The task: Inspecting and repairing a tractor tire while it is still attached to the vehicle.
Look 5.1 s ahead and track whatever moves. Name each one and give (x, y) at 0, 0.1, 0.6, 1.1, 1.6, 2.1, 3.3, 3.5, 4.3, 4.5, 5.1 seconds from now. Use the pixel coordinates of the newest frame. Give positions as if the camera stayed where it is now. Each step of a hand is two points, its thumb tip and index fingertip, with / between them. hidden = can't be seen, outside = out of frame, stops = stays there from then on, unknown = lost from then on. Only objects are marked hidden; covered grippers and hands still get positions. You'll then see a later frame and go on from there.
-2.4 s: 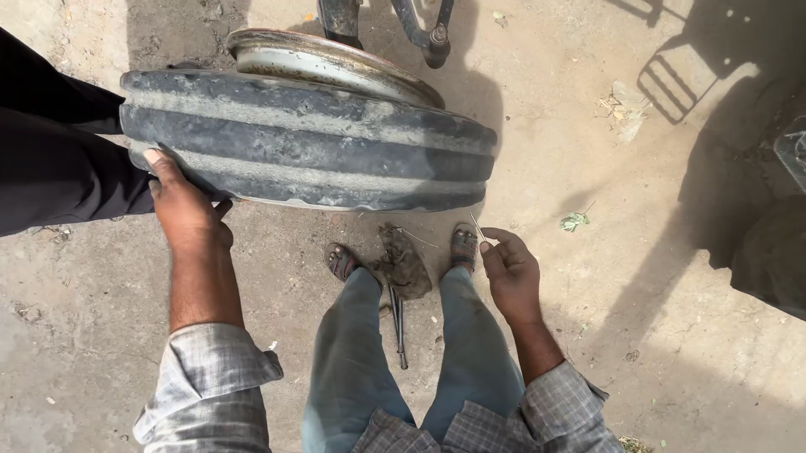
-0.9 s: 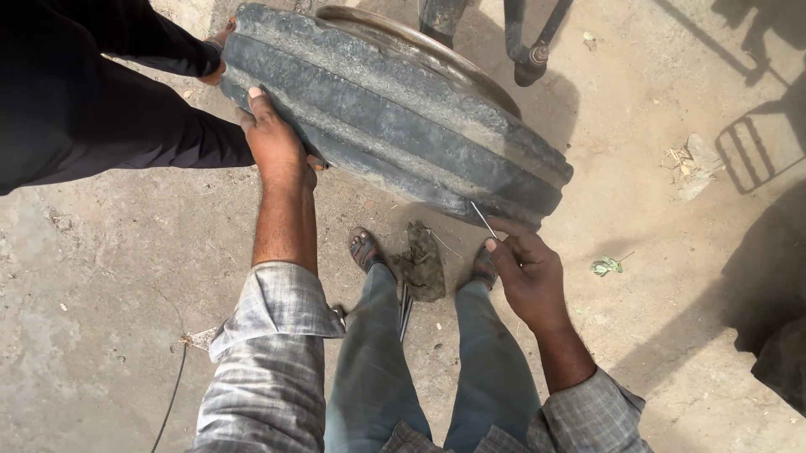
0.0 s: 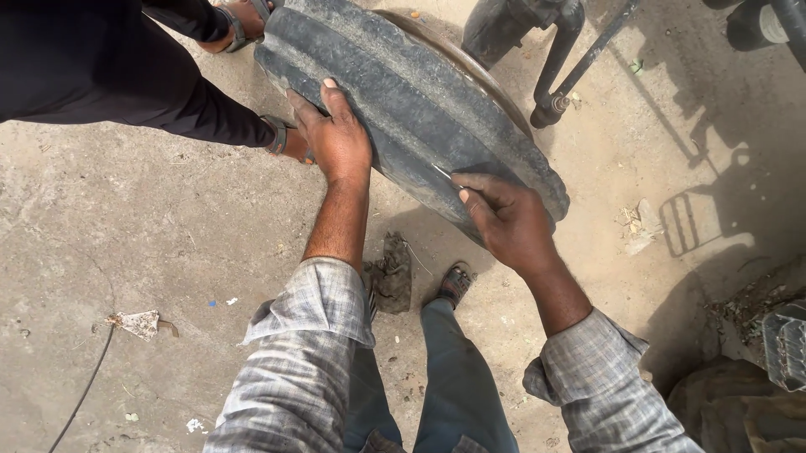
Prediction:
ribbed tractor front tire: (411, 116) (410, 114) (377, 105) (395, 117) (400, 120) (399, 120) (384, 106) (386, 109) (401, 120) (407, 124) (397, 129)
thin metal pick: (450, 179) (448, 177) (423, 182) (426, 180) (431, 183) (430, 183) (431, 192) (433, 192) (439, 202) (453, 211) (508, 246)
left hand: (331, 84)/(286, 94) (333, 82)/(288, 93) (333, 99)/(287, 101) (333, 97)/(290, 100) (336, 96)/(292, 101) (337, 97)/(295, 99) (352, 105)/(302, 101) (353, 105)/(303, 102) (351, 106)/(302, 104) (350, 104)/(302, 103) (261, 79)/(241, 92)
right hand: (463, 195)/(456, 180) (461, 195)/(454, 180) (446, 206)/(430, 184) (444, 205)/(435, 184) (442, 207)/(436, 184) (445, 206)/(437, 190) (431, 217)/(436, 198) (432, 219)/(440, 198) (431, 222)/(449, 199) (445, 231)/(462, 209) (508, 265)/(513, 250)

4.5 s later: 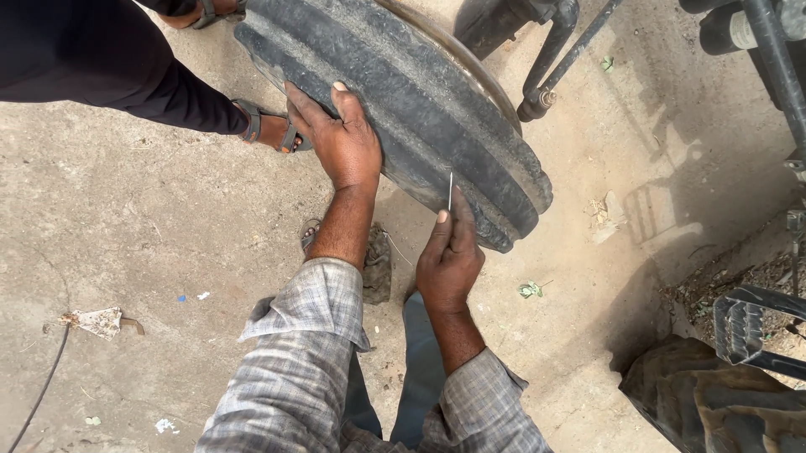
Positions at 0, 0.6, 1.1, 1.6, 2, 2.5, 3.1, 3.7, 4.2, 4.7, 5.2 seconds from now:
ribbed tractor front tire: (398, 106) (384, 111) (379, 78) (387, 91) (404, 102) (402, 107) (390, 91) (333, 76) (332, 81) (352, 87) (358, 89)
thin metal pick: (450, 195) (505, 228) (489, 217) (496, 213) (522, 208) (532, 206) (488, 152) (415, 88) (419, 85) (425, 87) (420, 75)
left hand: (338, 85)/(282, 84) (236, 58)/(211, 73) (335, 92)/(268, 101) (287, 52)/(242, 79) (280, 49)/(249, 77) (363, 107)/(296, 128) (363, 111)/(302, 125) (357, 114)/(291, 119) (368, 115)/(300, 118) (368, 118)/(303, 120) (368, 122)/(303, 121)
right hand: (443, 217)/(458, 193) (505, 247)/(509, 232) (492, 237)/(493, 222) (499, 233)/(500, 216) (521, 231)/(523, 214) (532, 227)/(535, 212) (498, 175)/(494, 156) (428, 108)/(425, 92) (432, 94)/(426, 87) (442, 95)/(435, 90) (437, 71)/(422, 72)

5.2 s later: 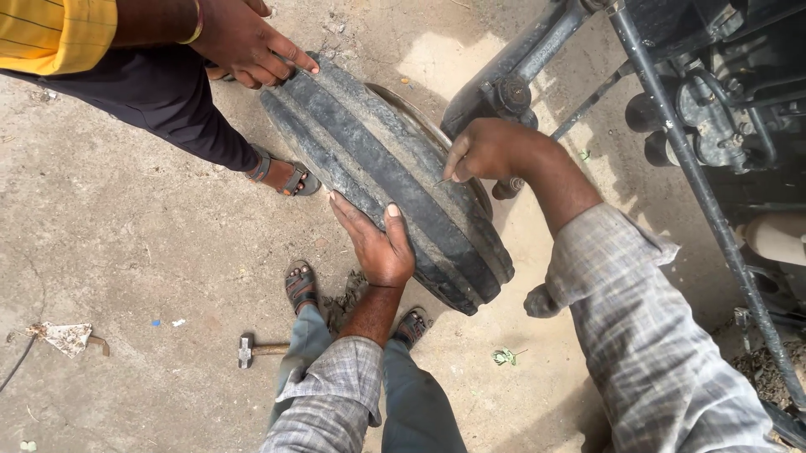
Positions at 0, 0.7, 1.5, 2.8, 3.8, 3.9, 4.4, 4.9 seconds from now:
ribbed tractor front tire: (388, 179) (384, 179) (351, 195) (334, 159) (326, 148) stops
thin metal pick: (445, 180) (460, 194) (394, 174) (387, 177) (394, 165) stops
left hand: (392, 209)/(334, 197) (387, 204)/(329, 190) (425, 269)/(354, 247) (335, 176)/(302, 190) (337, 171)/(303, 182) stops
right hand: (460, 181)/(446, 176) (470, 186)/(464, 184) (403, 189)/(405, 173) (390, 183)/(390, 166) (398, 181)/(401, 167) stops

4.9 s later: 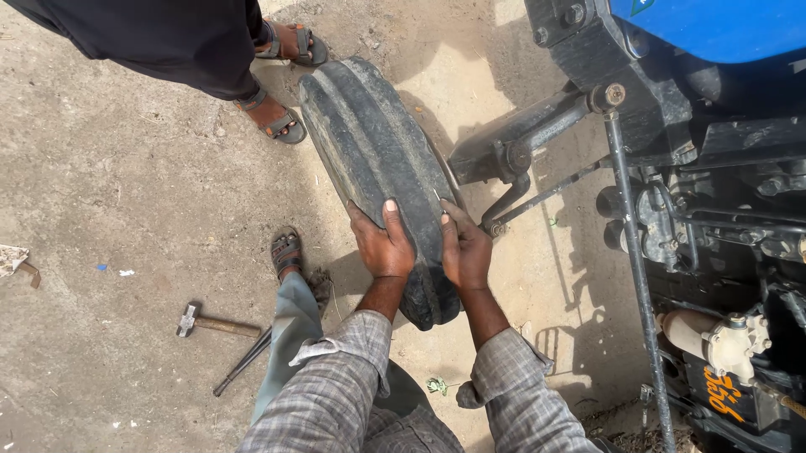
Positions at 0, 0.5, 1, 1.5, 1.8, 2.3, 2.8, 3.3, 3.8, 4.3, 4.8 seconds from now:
ribbed tractor front tire: (380, 179) (382, 178) (384, 173) (380, 181) (373, 180) (374, 185) (359, 160) (387, 183) (417, 216) (434, 228) (420, 225)
thin metal pick: (441, 203) (440, 203) hidden hidden hidden hidden (449, 215) (492, 310) (488, 382) (490, 374) (493, 366)
left hand: (388, 203)/(345, 203) (391, 204)/(347, 203) (395, 208)/(349, 203) (391, 209)/(345, 207) (392, 210)/(343, 208) (394, 206)/(345, 206) (396, 212)/(345, 204) (388, 185)/(340, 188) (410, 251)/(357, 237) (418, 248)/(367, 233) (379, 204)/(340, 198)
right hand: (445, 218)/(444, 203) (446, 218)/(444, 205) (451, 208)/(446, 200) (446, 187)/(444, 185) (428, 187)/(438, 191) (447, 180)/(436, 184) (456, 206)/(449, 207) (500, 316)/(498, 314) (494, 392)/(491, 385) (495, 384)/(491, 379) (497, 376)/(494, 369)

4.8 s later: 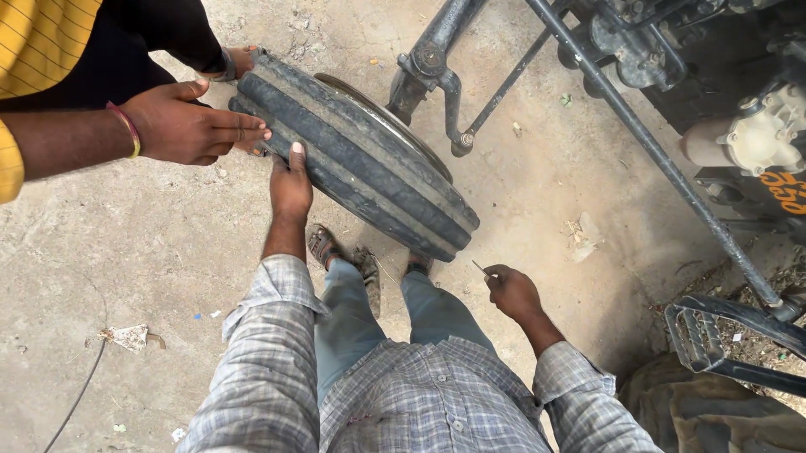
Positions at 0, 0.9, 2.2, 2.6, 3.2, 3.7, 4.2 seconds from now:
ribbed tractor front tire: (358, 154) (360, 150) (334, 133) (330, 130) (331, 135) (312, 145) (306, 123)
thin metal pick: (482, 271) (476, 256) (326, 159) (324, 154) hidden hidden hidden
left hand: (297, 144)/(275, 152) (336, 188)/(318, 183) (351, 186)/(291, 161) (353, 185)/(290, 158) (352, 188)/(294, 154) (356, 197)/(293, 167) (307, 176)/(283, 161)
right hand: (486, 279)/(486, 274) (482, 267)/(483, 263) (342, 166)/(337, 158) (341, 160)/(337, 152) (333, 193)/(323, 157) (321, 152)/(314, 150) (352, 206)/(353, 173)

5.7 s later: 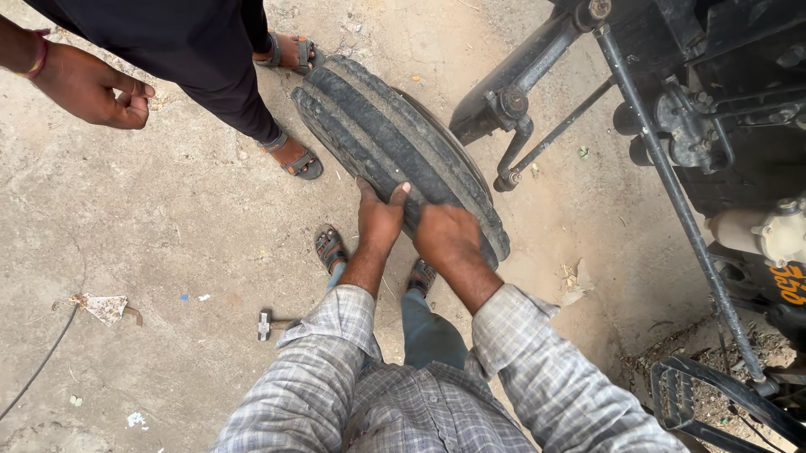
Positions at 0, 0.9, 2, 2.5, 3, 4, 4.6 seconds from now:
ribbed tractor front tire: (401, 159) (409, 172) (425, 186) (425, 183) (431, 189) (436, 183) (431, 188)
thin metal pick: hidden (422, 250) (460, 316) (465, 316) (468, 307) (491, 230) (505, 277)
left hand: (407, 188)/(356, 179) (396, 182)/(354, 178) (398, 196)/(370, 199) (367, 165)/(341, 173) (411, 203)/(372, 199) (399, 191)/(364, 195) (400, 193)/(374, 189)
right hand: (427, 231)/(431, 234) (428, 262)/(422, 249) (467, 331)/(464, 324) (472, 327)/(468, 318) (476, 318)/(469, 310) (489, 246)/(485, 247) (502, 289)/(498, 292)

